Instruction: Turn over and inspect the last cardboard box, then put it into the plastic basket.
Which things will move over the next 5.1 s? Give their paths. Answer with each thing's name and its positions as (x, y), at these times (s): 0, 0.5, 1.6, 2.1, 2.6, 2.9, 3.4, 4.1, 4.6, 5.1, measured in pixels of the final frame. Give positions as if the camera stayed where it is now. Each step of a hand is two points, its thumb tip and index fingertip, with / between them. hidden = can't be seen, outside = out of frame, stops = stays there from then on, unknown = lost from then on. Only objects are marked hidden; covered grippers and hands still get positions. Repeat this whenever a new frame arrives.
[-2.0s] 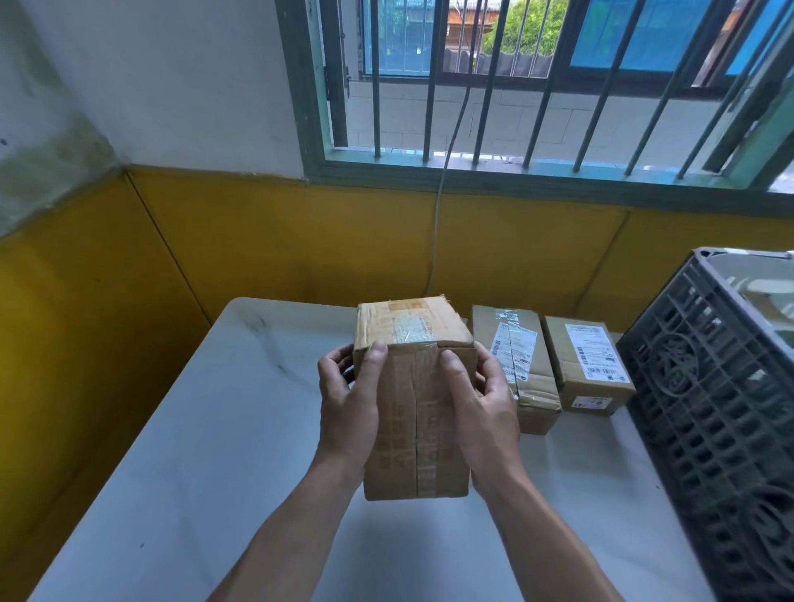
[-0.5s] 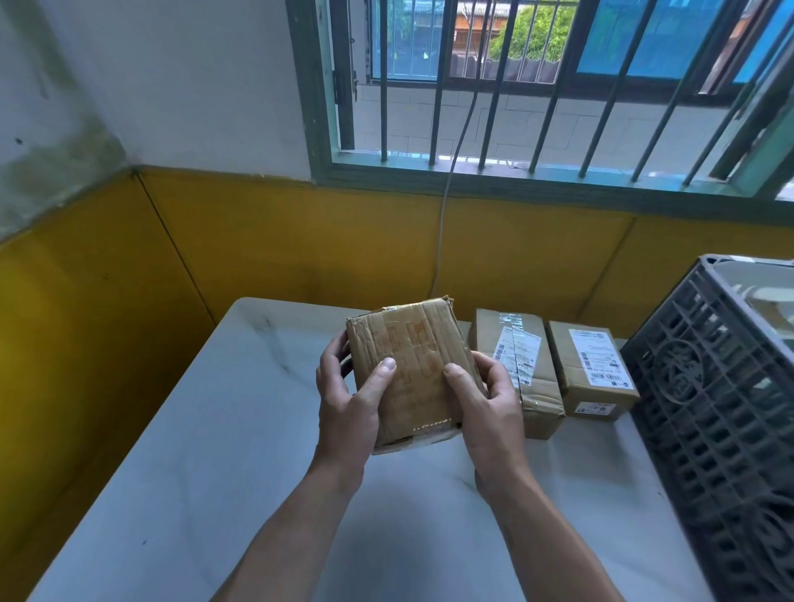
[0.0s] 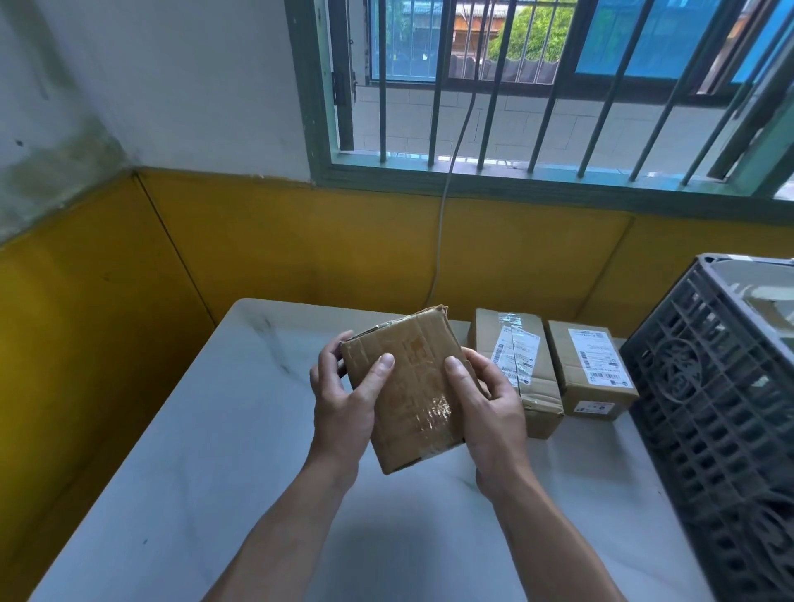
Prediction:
large taped cardboard box: (409, 389) (408, 384) (425, 361) (426, 352) (426, 352) (422, 358) (417, 372) (422, 391) (420, 405) (418, 398)
left hand: (383, 349)/(355, 329) (372, 354)/(345, 354) (380, 360)/(375, 343) (374, 366)/(369, 359) (389, 365)/(368, 360) (394, 369)/(368, 344) (388, 361)/(370, 345) (385, 351)/(369, 339) (384, 350)/(366, 332) (370, 340)/(361, 351)
right hand: (449, 359)/(455, 350) (461, 346)/(483, 334) (457, 352)/(476, 337) (456, 377)/(468, 343) (453, 377)/(470, 360) (453, 373)/(464, 345) (446, 371)/(466, 347) (445, 365)/(464, 346) (447, 366)/(462, 345) (450, 348)/(467, 338)

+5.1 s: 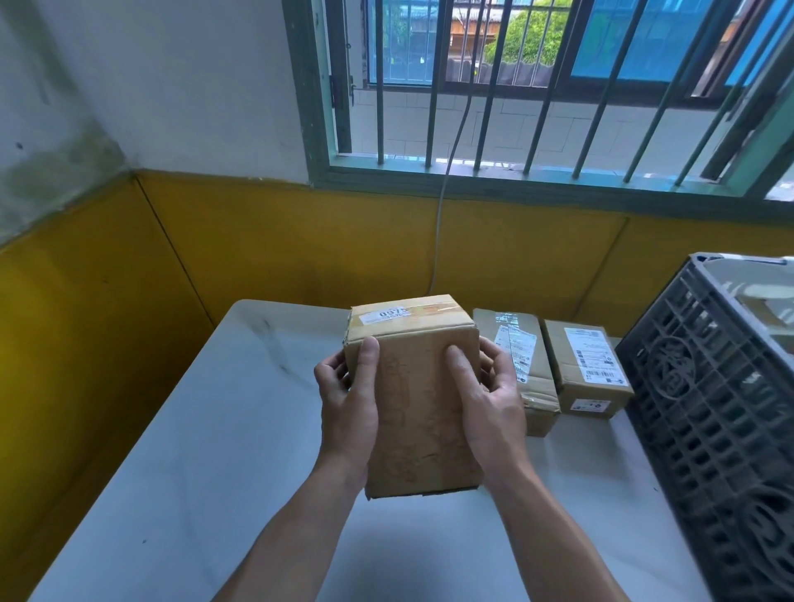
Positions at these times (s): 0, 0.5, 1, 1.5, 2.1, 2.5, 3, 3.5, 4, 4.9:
large taped cardboard box: (416, 395) (412, 382) (411, 366) (412, 366) (412, 376) (409, 369) (414, 363) (413, 361) (413, 363) (408, 366)
left hand: (368, 337)/(359, 349) (374, 338)/(361, 340) (376, 354)/(364, 341) (378, 354)/(355, 328) (363, 344)/(359, 344) (361, 339)/(356, 346) (372, 362)/(362, 349) (384, 355)/(362, 344) (374, 354)/(359, 342) (346, 339)/(359, 357)
right hand: (447, 345)/(463, 335) (465, 348)/(459, 342) (458, 350)/(462, 348) (449, 366)/(453, 339) (449, 361)/(461, 333) (455, 346)/(459, 357) (456, 362)/(457, 348) (442, 371)/(457, 357) (443, 367)/(460, 360) (473, 344)/(462, 356)

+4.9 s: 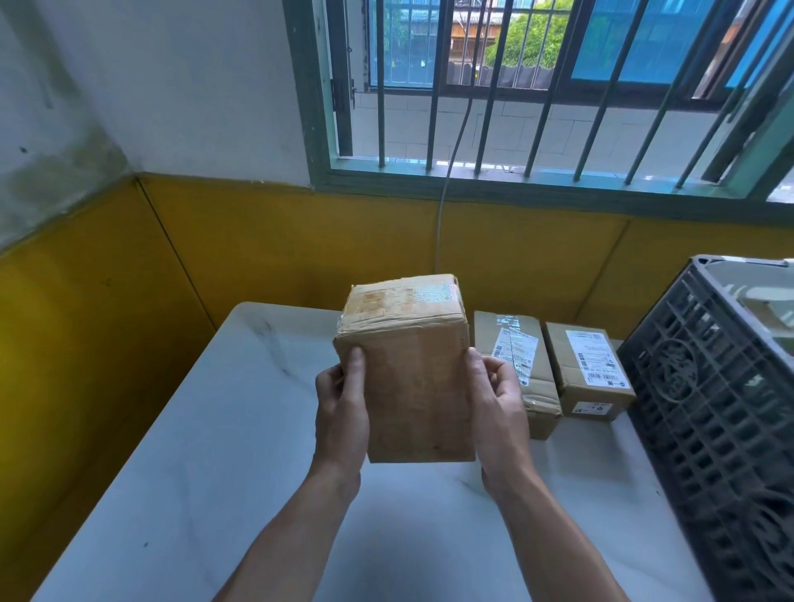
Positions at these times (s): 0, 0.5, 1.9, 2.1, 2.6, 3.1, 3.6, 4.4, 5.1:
large taped cardboard box: (409, 369) (408, 366) (404, 387) (412, 382) (440, 380) (476, 398) (489, 379) (592, 488) outside
left hand: (348, 342)/(360, 360) (337, 339)/(347, 345) (389, 356)/(360, 310) (369, 337)/(333, 324) (363, 364)/(388, 343) (384, 364)/(403, 349) (366, 370)/(403, 357) (513, 490)/(461, 423) outside
right hand: (474, 347)/(463, 359) (461, 351)/(459, 346) (467, 353)/(451, 360) (478, 362)/(460, 362) (508, 354)/(496, 355) (533, 282)/(514, 299) (563, 322)/(558, 314) (685, 430)/(681, 386) outside

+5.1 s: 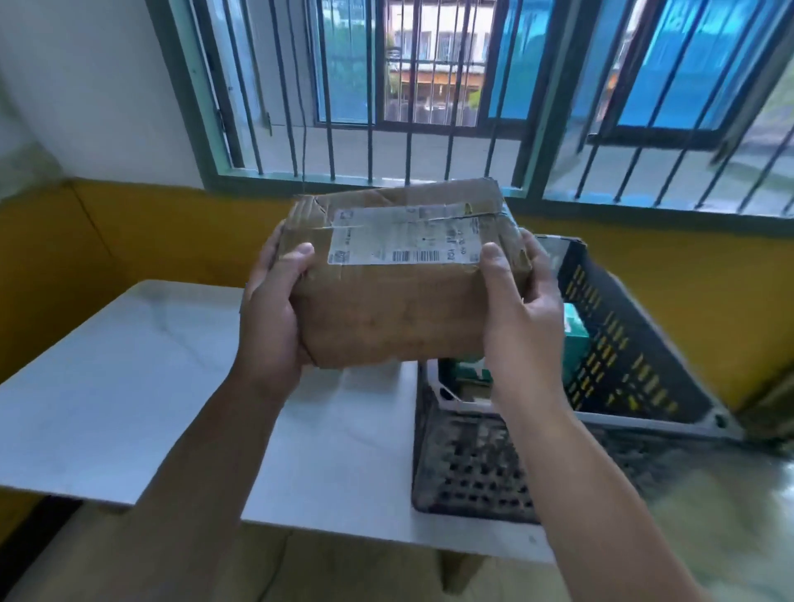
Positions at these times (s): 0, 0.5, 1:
large taped cardboard box: (399, 273) (596, 304) (562, 351)
left hand: (305, 246)/(305, 225) (528, 263)/(498, 243) (510, 335)/(483, 317)
right hand: (498, 244)/(522, 220) (696, 271)/(690, 262) (629, 331)/(632, 332)

